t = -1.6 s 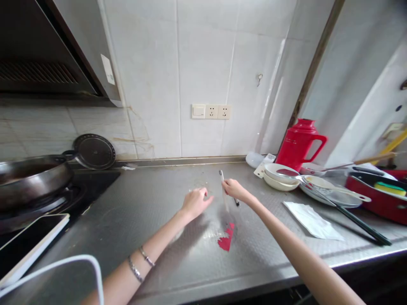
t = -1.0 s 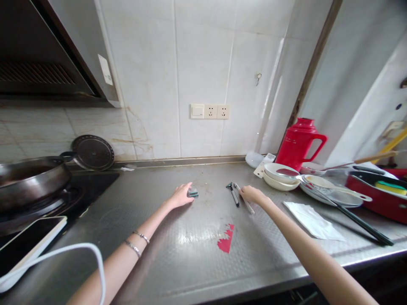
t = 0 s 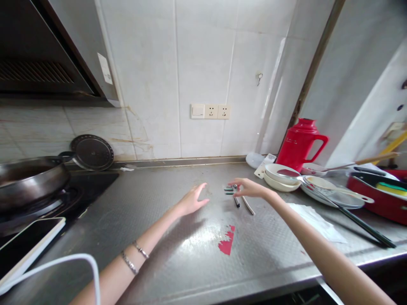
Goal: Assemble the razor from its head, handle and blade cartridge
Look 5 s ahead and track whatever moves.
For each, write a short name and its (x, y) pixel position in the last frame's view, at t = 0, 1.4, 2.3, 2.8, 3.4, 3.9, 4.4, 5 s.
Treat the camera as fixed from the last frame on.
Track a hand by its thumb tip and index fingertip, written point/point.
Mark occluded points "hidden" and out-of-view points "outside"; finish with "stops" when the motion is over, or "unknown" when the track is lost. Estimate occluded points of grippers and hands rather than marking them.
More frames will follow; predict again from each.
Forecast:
black and silver razor handle: (237, 201) (237, 201) (237, 201) (237, 201) (235, 199) (234, 198) (218, 191) (184, 194)
clear case of blade cartridges: (231, 190) (246, 192) stops
small dark razor head: (230, 187) (230, 187) (230, 187) (230, 187) (230, 187) (230, 187) (214, 180) (183, 185)
left hand: (208, 201)/(207, 184) (168, 194)/(168, 196) (154, 199)/(153, 205) (154, 200)/(152, 206) (154, 200)/(152, 206) (154, 199)/(152, 205) (168, 193)/(165, 201) (189, 194)/(183, 205)
right hand: (234, 196)/(228, 187) (217, 190)/(223, 197) (202, 195)/(204, 200) (202, 194)/(204, 200) (217, 185)/(219, 189) (236, 200)/(241, 208) (221, 195)/(224, 200) (187, 204)/(190, 205)

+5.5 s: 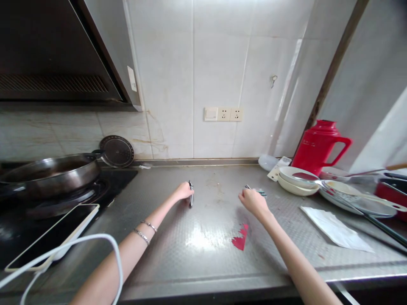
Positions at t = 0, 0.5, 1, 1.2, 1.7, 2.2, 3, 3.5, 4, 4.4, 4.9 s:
white toothbrush: (249, 188) (257, 199) (226, 199) (208, 199) (204, 200) stops
clear case of blade cartridges: (262, 192) (262, 192) (262, 192) (262, 192) (262, 192) (261, 192) (261, 191) (261, 206) (261, 203) (232, 192) (213, 195)
left hand: (192, 192)/(189, 197) (196, 194)/(192, 199) (196, 197)/(194, 201) (197, 197)/(194, 200) (198, 197)/(194, 201) (193, 193)/(187, 199) (181, 188)/(179, 194) stops
right hand: (242, 194)/(243, 198) (256, 199)/(260, 202) (226, 200)/(228, 204) (209, 200)/(211, 203) (203, 199)/(206, 201) (244, 192)/(238, 185) (265, 196)/(256, 186) (263, 198)/(251, 192) (269, 209)/(258, 201) (236, 197)/(230, 189) (220, 200)/(214, 190)

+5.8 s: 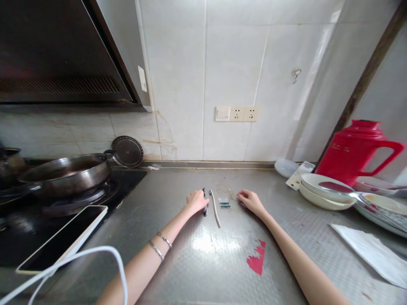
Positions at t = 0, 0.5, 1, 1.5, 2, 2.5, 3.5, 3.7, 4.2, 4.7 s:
black and silver razor handle: (205, 203) (193, 193) (192, 196) (192, 194) (193, 193) (197, 189) (201, 189) stops
white toothbrush: (215, 208) (215, 208) (215, 208) (215, 208) (215, 208) (215, 207) (220, 180) (220, 181) (221, 180) (216, 183)
small dark razor head: (203, 191) (196, 183) (192, 186) (194, 186) (198, 184) hidden hidden hidden hidden hidden
left hand: (207, 200)/(203, 202) (195, 187)/(197, 190) (193, 187)/(197, 191) (192, 186)/(194, 192) (194, 184)/(199, 189) (202, 184)/(199, 183) (207, 190)/(206, 189) stops
right hand: (240, 196)/(238, 198) (240, 195)/(239, 198) (240, 196)/(239, 199) (240, 197)/(239, 199) (240, 195)/(238, 196) (213, 207)/(217, 209) (233, 186)/(221, 178) stops

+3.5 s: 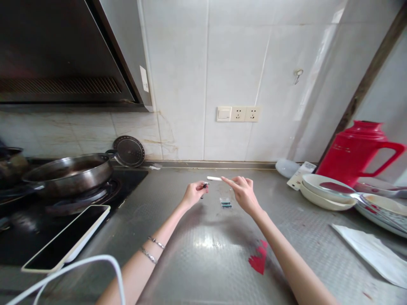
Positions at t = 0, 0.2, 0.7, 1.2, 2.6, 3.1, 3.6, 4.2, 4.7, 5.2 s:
black and silver razor handle: (203, 189) (203, 188) (203, 187) (204, 187) (199, 188) (203, 182) (203, 182) (204, 179) (201, 187) (204, 191)
white toothbrush: (222, 180) (222, 181) (223, 180) (218, 183) (226, 177) (217, 184) (215, 192) (206, 194) (228, 171) (224, 182)
left hand: (209, 189)/(208, 188) (209, 189)/(208, 188) (209, 189)/(208, 188) (209, 190)/(209, 189) (206, 185)/(204, 186) (204, 183)/(206, 187) (207, 185)/(207, 188) (207, 184)/(206, 187) (207, 184)/(205, 187) (213, 186)/(205, 193)
right hand: (235, 186)/(223, 178) (235, 186)/(223, 179) (236, 186)/(224, 179) (234, 187)/(222, 180) (235, 186)/(228, 177) (217, 192)/(216, 184) (214, 196)/(215, 187) (204, 200)/(206, 190) (232, 170)/(227, 179) (228, 177)/(232, 191)

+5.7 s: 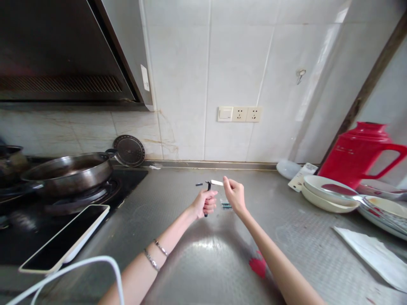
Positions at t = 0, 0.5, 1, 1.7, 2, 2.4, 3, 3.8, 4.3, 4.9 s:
black and silver razor handle: (207, 196) (207, 195) (208, 190) (206, 189) (205, 187) (206, 187) (201, 191) (204, 195) stops
white toothbrush: (221, 184) (223, 187) (222, 203) (212, 212) (209, 213) (213, 211) (223, 192) (218, 197) (215, 181) (221, 184)
right hand: (226, 180)/(229, 193) (227, 181)/(232, 194) (217, 190)/(214, 197) (210, 205)/(207, 216) (210, 204)/(207, 216) (212, 204)/(208, 213) (225, 193)/(224, 204) (221, 196)/(227, 207) (216, 178)/(222, 189) (221, 183)/(225, 192)

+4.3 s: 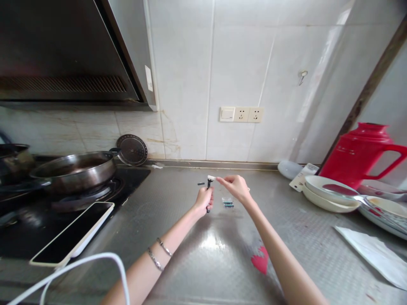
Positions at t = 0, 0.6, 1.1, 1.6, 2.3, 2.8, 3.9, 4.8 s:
black and silver razor handle: (209, 193) (209, 192) (208, 191) (206, 192) (208, 194) (209, 190) (201, 186) (204, 190)
white toothbrush: (218, 180) (223, 183) (228, 178) (226, 191) (216, 205) (220, 200) (221, 203) (222, 216)
left hand: (216, 187)/(212, 193) (217, 186)/(212, 193) (215, 182)/(209, 192) (214, 183)/(209, 192) (215, 184)/(210, 193) (217, 185)/(212, 193) (209, 179)/(204, 187) (211, 183)/(206, 191)
right hand: (219, 177)/(225, 187) (224, 182)/(227, 191) (230, 179)/(230, 187) (224, 180)/(220, 182) (213, 191)/(212, 199) (217, 191)/(218, 199) (224, 208)/(225, 211) (232, 200)/(229, 202)

